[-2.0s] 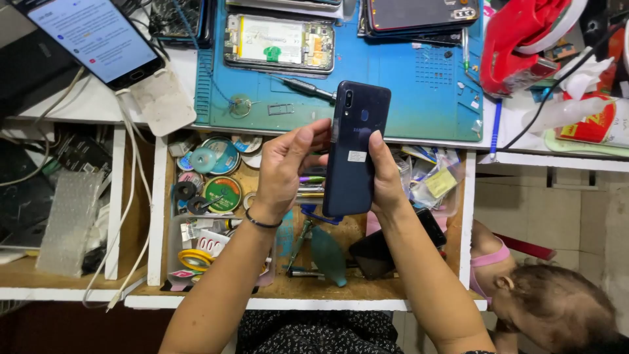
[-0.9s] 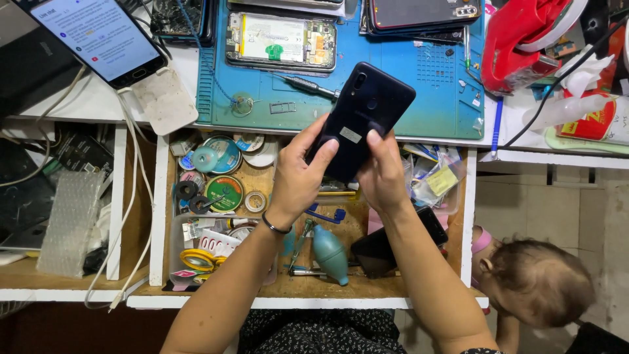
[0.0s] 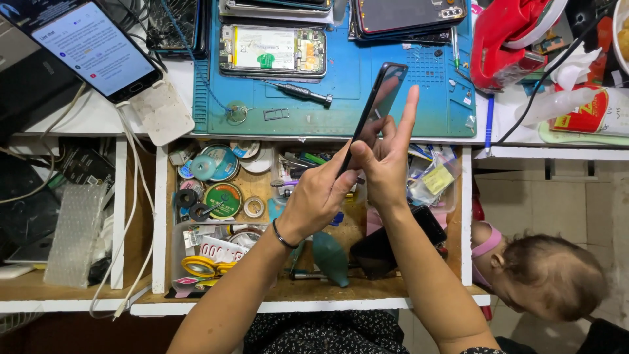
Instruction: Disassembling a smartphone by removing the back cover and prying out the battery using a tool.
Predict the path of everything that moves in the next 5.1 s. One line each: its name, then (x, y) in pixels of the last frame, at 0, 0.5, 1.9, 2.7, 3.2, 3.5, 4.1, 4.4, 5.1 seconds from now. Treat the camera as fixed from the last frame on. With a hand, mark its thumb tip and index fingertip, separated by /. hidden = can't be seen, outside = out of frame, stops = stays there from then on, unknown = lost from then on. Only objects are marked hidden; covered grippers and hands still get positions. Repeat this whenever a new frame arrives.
dark blue smartphone: (374, 118) (359, 146) (350, 153) (340, 159) (335, 163) (335, 162) (335, 162) (346, 159) (355, 155)
left hand: (348, 174)/(353, 140) (330, 160)/(340, 139) (326, 146)/(312, 125) (311, 143)/(306, 129) (313, 144)/(302, 127) (311, 144)/(301, 126) (308, 146)/(298, 111) (314, 148)/(298, 104) (313, 146)/(301, 105)
right hand: (354, 138)/(418, 88) (381, 139)/(342, 125) (370, 142)/(322, 116) (350, 155)/(324, 119) (333, 167)/(314, 119) (334, 170)/(325, 109) (337, 170)/(326, 114) (359, 149)/(330, 120) (378, 137)/(327, 122)

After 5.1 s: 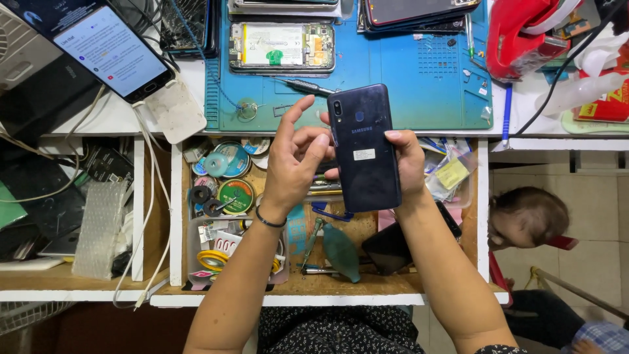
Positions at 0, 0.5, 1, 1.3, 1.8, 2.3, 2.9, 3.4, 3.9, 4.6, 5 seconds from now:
dark blue smartphone: (364, 148) (368, 157) (364, 162) (360, 158) (362, 155) (393, 128) (389, 112) (394, 108) (399, 106) (383, 110) (375, 112)
left hand: (321, 139)/(309, 98) (335, 149)/(321, 105) (330, 148)/(318, 108) (326, 140)/(319, 103) (329, 141)/(325, 109) (380, 181)/(343, 117) (377, 176)/(367, 134) (363, 169)/(367, 158) (369, 168)/(372, 160) (362, 168)/(365, 166) (360, 167)/(361, 161)
right hand: (386, 128)/(334, 115) (386, 132)/(325, 129) (385, 126)/(326, 149) (377, 133)/(324, 140) (371, 135)/(344, 131) (413, 123)/(368, 83) (389, 125)/(403, 80) (396, 119)/(403, 78) (389, 126)/(416, 73) (371, 131)/(400, 75) (360, 131)/(391, 76)

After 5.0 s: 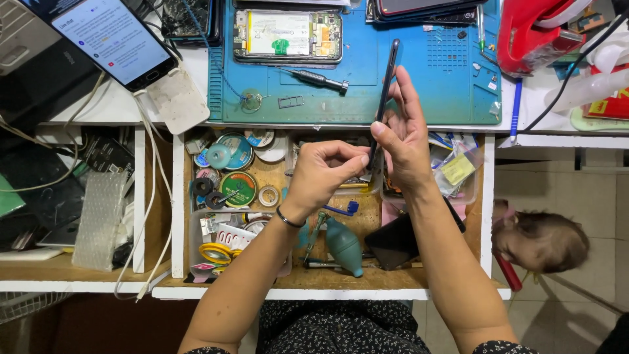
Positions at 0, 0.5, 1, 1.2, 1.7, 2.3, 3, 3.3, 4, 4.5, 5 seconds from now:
dark blue smartphone: (383, 104) (382, 104) (414, 96) (416, 89) (421, 91) (405, 98) (407, 105) (413, 106) (417, 103) (406, 103) (398, 105)
black pry tool with metal blade: hidden hidden (349, 157) (343, 149) (319, 141) (285, 129) (316, 168) (317, 172) (314, 160) (307, 147) (310, 143)
left hand: (367, 160)/(368, 154) (361, 157)/(364, 159) (343, 168)/(343, 143) (344, 157)/(341, 147) (305, 135)/(323, 111) (294, 117)/(305, 100) (346, 149)/(347, 132) (353, 147)/(357, 137) (346, 141)/(349, 130) (343, 138)/(346, 128) (347, 140)/(351, 127)
right hand: (369, 124)/(401, 68) (372, 126)/(397, 68) (448, 95)/(404, 67) (447, 92)/(405, 65) (424, 105)/(407, 87) (397, 117)/(377, 89) (385, 127)/(385, 100) (385, 130)/(391, 100) (381, 124)/(385, 103) (378, 123)/(377, 105) (378, 122)/(371, 112)

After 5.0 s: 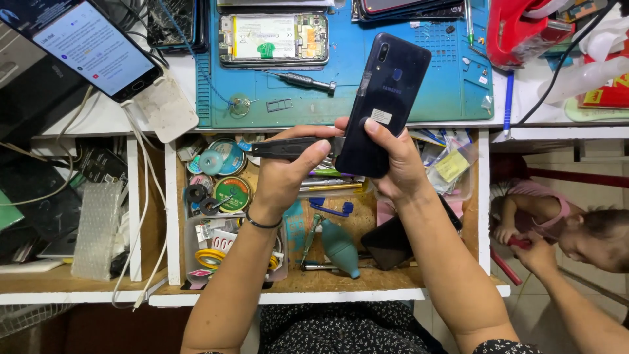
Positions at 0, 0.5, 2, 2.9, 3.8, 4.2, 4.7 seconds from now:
dark blue smartphone: (383, 105) (379, 108) (393, 105) (397, 108) (427, 97) (427, 97) (388, 113)
black pry tool with metal blade: (295, 148) (294, 153) (339, 222) (318, 170) (282, 154) (324, 161) hidden
left hand: (332, 143)/(336, 130) (330, 147)/(335, 135) (374, 186)/(378, 175) (351, 157)/(356, 149) (302, 141)/(308, 169) (334, 170)/(314, 161) (376, 172)/(372, 136)
right hand: (364, 124)/(356, 114) (369, 120)/(358, 116) (417, 109)/(380, 81) (423, 108)/(373, 78) (471, 101)/(405, 68) (470, 97)/(406, 70) (418, 120)/(358, 103)

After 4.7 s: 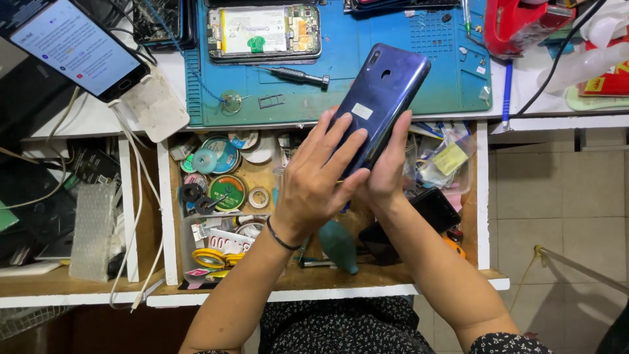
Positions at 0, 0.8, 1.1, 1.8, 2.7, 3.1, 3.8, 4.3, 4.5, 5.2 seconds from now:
dark blue smartphone: (378, 108) (380, 110) (372, 112) (366, 113) (421, 108) (385, 114) (370, 126) (371, 124) (373, 118) (364, 147)
blue phone back cover: hidden (353, 88) (334, 79) (305, 79) (354, 97) (341, 109) (336, 110) (336, 110) (336, 110) (336, 84)
left hand: (367, 170)/(362, 133) (324, 148)/(318, 111) (299, 138)/(302, 114) (267, 114)/(285, 109) (336, 141)/(350, 119) (336, 146)/(343, 116) (342, 157)/(344, 136) (347, 151)/(350, 129) (315, 139)/(344, 130) (309, 120)/(313, 141)
right hand: (410, 115)/(349, 98) (413, 115)/(350, 95) (406, 111)/(346, 94) (398, 105)/(336, 97) (465, 101)/(386, 83) (426, 103)/(356, 89) (407, 100)/(365, 101) (413, 99)/(364, 98) (373, 113)/(354, 99) (364, 141)/(339, 120)

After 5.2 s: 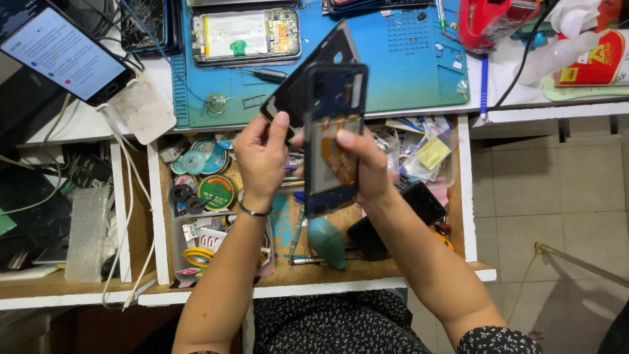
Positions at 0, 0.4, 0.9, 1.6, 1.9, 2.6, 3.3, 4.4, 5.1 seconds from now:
dark blue smartphone: (334, 140) (305, 166) (408, 84) (406, 86) (414, 89) (407, 90) (374, 88) (388, 92) (388, 96)
blue phone back cover: (307, 81) (368, 70) (368, 70) (362, 71) (364, 69) (351, 66) stops
left hand: (285, 117)/(291, 138) (292, 122)/(301, 127) (324, 149)/(334, 131) (362, 108)/(343, 115) (344, 100)/(332, 112) (296, 166)/(319, 154) (259, 145)/(275, 128) (287, 169)/(286, 160) (299, 179)/(279, 182)
right hand: (334, 133)/(310, 115) (309, 175)/(289, 157) (417, 80)/(405, 53) (415, 84)/(398, 60) (422, 82)/(405, 59) (415, 83)/(396, 60) (372, 97)/(435, 49) (404, 92)/(394, 73) (405, 92)/(395, 72)

